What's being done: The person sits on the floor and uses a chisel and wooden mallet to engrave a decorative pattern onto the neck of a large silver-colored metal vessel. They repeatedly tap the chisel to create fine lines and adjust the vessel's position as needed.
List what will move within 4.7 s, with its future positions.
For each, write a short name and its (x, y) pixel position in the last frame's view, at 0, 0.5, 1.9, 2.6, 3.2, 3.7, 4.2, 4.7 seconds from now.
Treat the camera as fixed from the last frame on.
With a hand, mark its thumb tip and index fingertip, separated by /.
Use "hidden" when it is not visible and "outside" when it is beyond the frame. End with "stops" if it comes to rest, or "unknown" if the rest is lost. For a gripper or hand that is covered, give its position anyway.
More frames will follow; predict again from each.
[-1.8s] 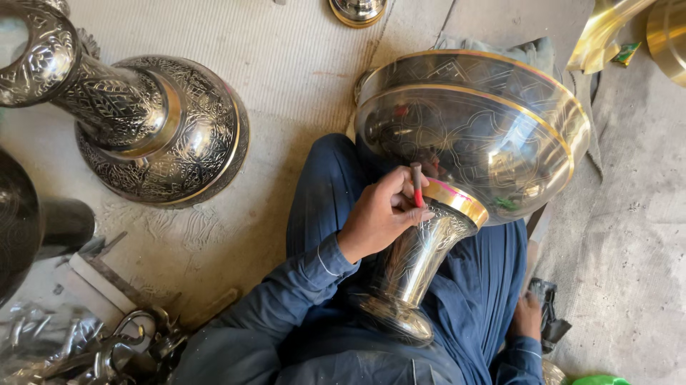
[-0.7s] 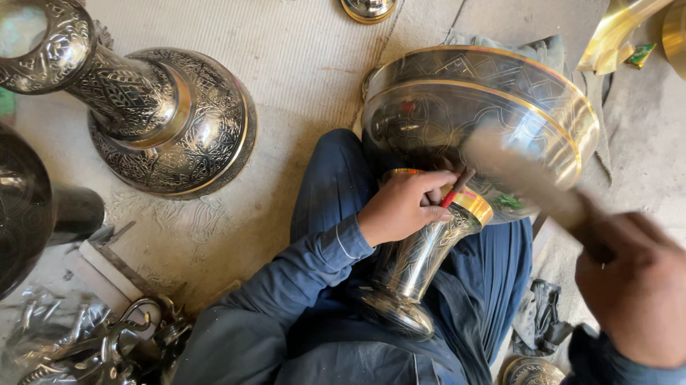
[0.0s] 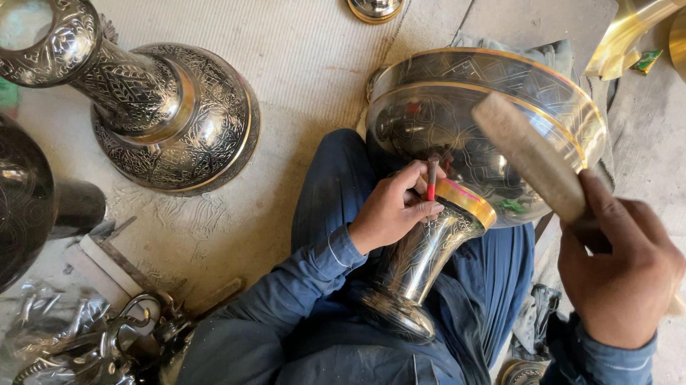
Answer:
small chisel with red grip: (432, 182) (438, 185) (426, 188) (410, 206) (433, 195) (479, 215) (486, 232) (438, 186)
flat wooden mallet stick: (549, 173) (532, 149) (506, 159) (502, 192) (512, 174) (563, 246) (559, 258) (566, 199)
left hand: (441, 209)/(441, 180) (444, 211)/(443, 173) (439, 210)/(429, 189) (431, 220)/(413, 207) (445, 219)/(430, 206) (466, 235)/(478, 218) (463, 248)/(482, 236) (442, 213)/(446, 184)
right hand: (573, 220)/(581, 179) (583, 190)/(555, 141) (567, 168)/(522, 140) (502, 197)/(470, 160) (576, 201)/(535, 162) (584, 275)/(604, 250) (559, 287)/(591, 266) (565, 232)/(611, 200)

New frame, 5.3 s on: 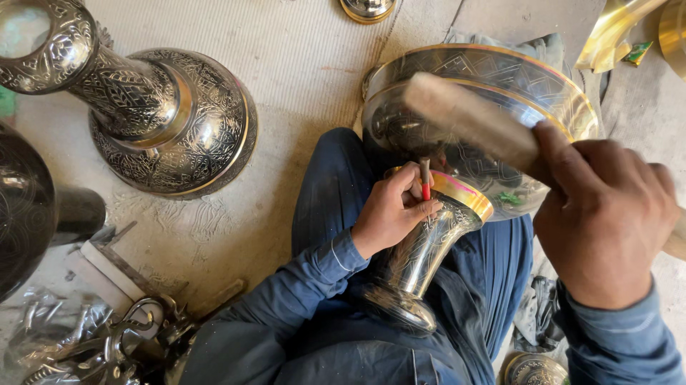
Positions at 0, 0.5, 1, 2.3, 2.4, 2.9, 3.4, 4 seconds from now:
small chisel with red grip: (426, 183) (414, 199) (432, 197) (434, 190) (421, 188) stops
flat wooden mallet stick: (514, 147) (500, 174) (516, 170) (556, 237) (547, 219) (514, 178) (521, 186) (530, 169)
left hand: (438, 206)/(423, 191) (433, 215)/(416, 202) (443, 219)/(432, 204) (442, 214)/(441, 184) (435, 209)/(426, 187) (437, 211)/(432, 191) (440, 215)/(430, 196) (438, 209)/(427, 190)
right hand: (568, 174)/(537, 142) (548, 186)/(516, 153) (580, 201)/(543, 165) (548, 280)/(579, 248) (546, 252)/(576, 220) (552, 194)/(538, 164) (563, 201)/(531, 169) (568, 201)/(547, 166)

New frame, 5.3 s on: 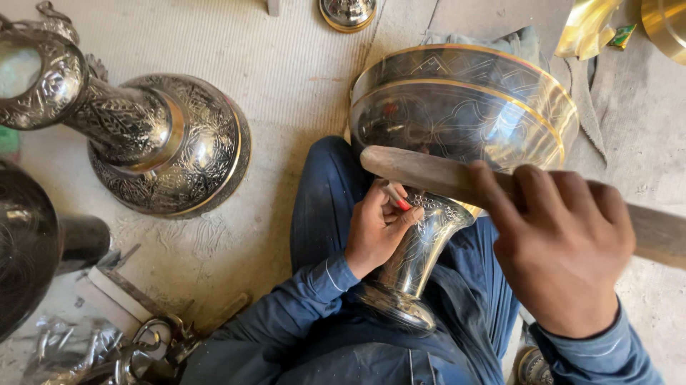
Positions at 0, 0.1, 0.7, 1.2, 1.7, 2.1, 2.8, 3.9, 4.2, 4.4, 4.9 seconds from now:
small chisel with red grip: (399, 200) (401, 198) (414, 197) (456, 197) (478, 219) (428, 193) (444, 194) (479, 214) (475, 210) (478, 219) (468, 207)
flat wooden mallet stick: (493, 190) (489, 192) (521, 195) (547, 228) (541, 248) (533, 205) (541, 208) (536, 253) (549, 243) (537, 247) (573, 230)
left hand: (421, 211)/(406, 197) (424, 211)/(408, 195) (433, 211)/(416, 194) (454, 216)/(465, 187) (457, 232)/(487, 210) (440, 213)/(433, 191) (448, 216)/(446, 190) (460, 230)/(489, 209) (461, 228)/(491, 202) (458, 233)/(493, 211) (458, 225)/(480, 194)
right hand: (512, 201)/(486, 167) (537, 209)/(507, 172) (554, 222)/(548, 191) (577, 262)/(577, 226) (540, 277)/(570, 254) (579, 222)/(555, 189) (584, 229)/(567, 203) (510, 280)/(551, 259) (515, 272)/(554, 254) (521, 279)/(556, 256) (539, 265)/(583, 241)

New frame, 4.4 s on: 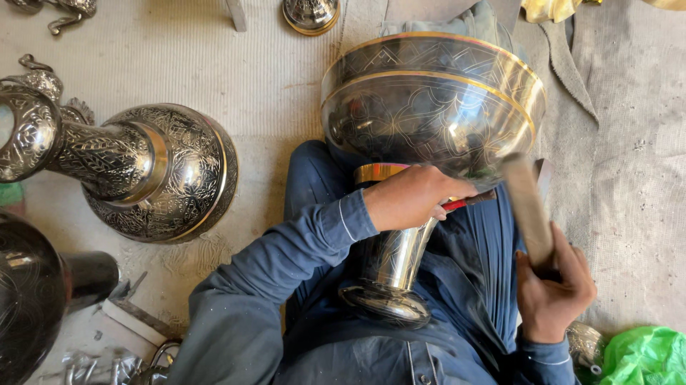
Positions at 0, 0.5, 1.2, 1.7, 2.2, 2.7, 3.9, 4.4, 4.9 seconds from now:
small chisel with red grip: (464, 202) (451, 191) (396, 191) (395, 192) (401, 186) (442, 175) (472, 204) (444, 177) (419, 176)
flat wooden mallet stick: (532, 221) (562, 200) (483, 168) (492, 177) (491, 178) (563, 173) (531, 231) (549, 174) (509, 138)
left hand: (446, 219)/(477, 192) (445, 210)/(461, 176) (419, 204)/(400, 188) (416, 203)/(400, 191) (421, 199)/(405, 183) (441, 197)/(445, 170) (451, 215)/(483, 200) (443, 197)/(450, 163) (429, 196)/(423, 166)
right hand: (520, 256)/(551, 228) (534, 239)/(573, 209) (537, 175)/(499, 140) (545, 189)/(516, 160) (540, 187)/(516, 161) (596, 225)/(591, 177) (517, 266)/(550, 240) (568, 190)/(586, 160) (553, 162)/(533, 133)

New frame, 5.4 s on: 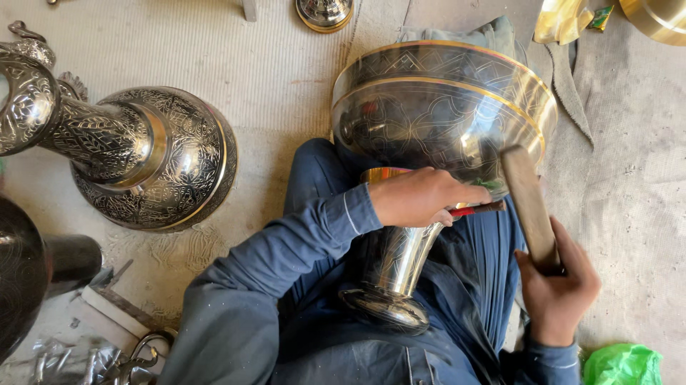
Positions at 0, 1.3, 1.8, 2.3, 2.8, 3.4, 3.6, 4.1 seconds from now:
small chisel with red grip: (472, 210) (431, 184) (411, 188) (413, 194) (420, 192) (466, 196) (476, 203) (479, 222)
flat wooden mallet stick: (533, 217) (524, 181) (505, 183) (524, 175) (522, 187) (570, 218) (557, 239) (566, 263)
left hand: (452, 227)/(488, 196) (434, 205)/(433, 169) (427, 205)/(412, 187) (430, 208)/(414, 194) (434, 209)/(422, 192) (458, 215)/(462, 200) (457, 215)/(459, 207) (449, 232)/(472, 218)
right hand: (519, 255)/(552, 221) (570, 197)/(550, 173) (554, 195)/(515, 163) (571, 203)/(550, 169) (574, 207)/(539, 172) (595, 245)/(599, 223) (568, 271)/(582, 252) (521, 282)/(561, 266)

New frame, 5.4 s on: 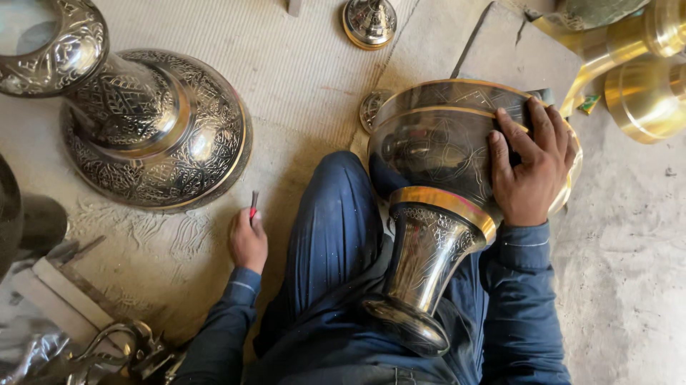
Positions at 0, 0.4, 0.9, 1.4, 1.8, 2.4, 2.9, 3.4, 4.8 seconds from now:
large engraved metal vessel: (452, 187) (451, 187) (454, 188) (465, 176) (469, 171) (457, 223) (436, 227) (441, 229) (453, 247)
small chisel with red grip: (253, 209) (236, 232) (229, 242) (222, 250) (220, 254) (223, 231) (231, 220) (232, 217) hidden
left hand: (257, 212)/(254, 211) (239, 239)/(233, 236) (234, 245)/(223, 246) (227, 251)/(216, 251) (225, 256)/(214, 253) (231, 228)/(222, 226) (235, 222)/(229, 219) (237, 219)/(230, 217) (358, 112)/(366, 118)
right hand: (494, 137)/(502, 115) (513, 127)/(524, 110) (511, 140)/(534, 116) (504, 150)/(533, 129) (511, 146)/(539, 127) (500, 159)/(536, 140) (513, 146)/(535, 159) (534, 143)/(544, 158) (535, 186)/(534, 190)

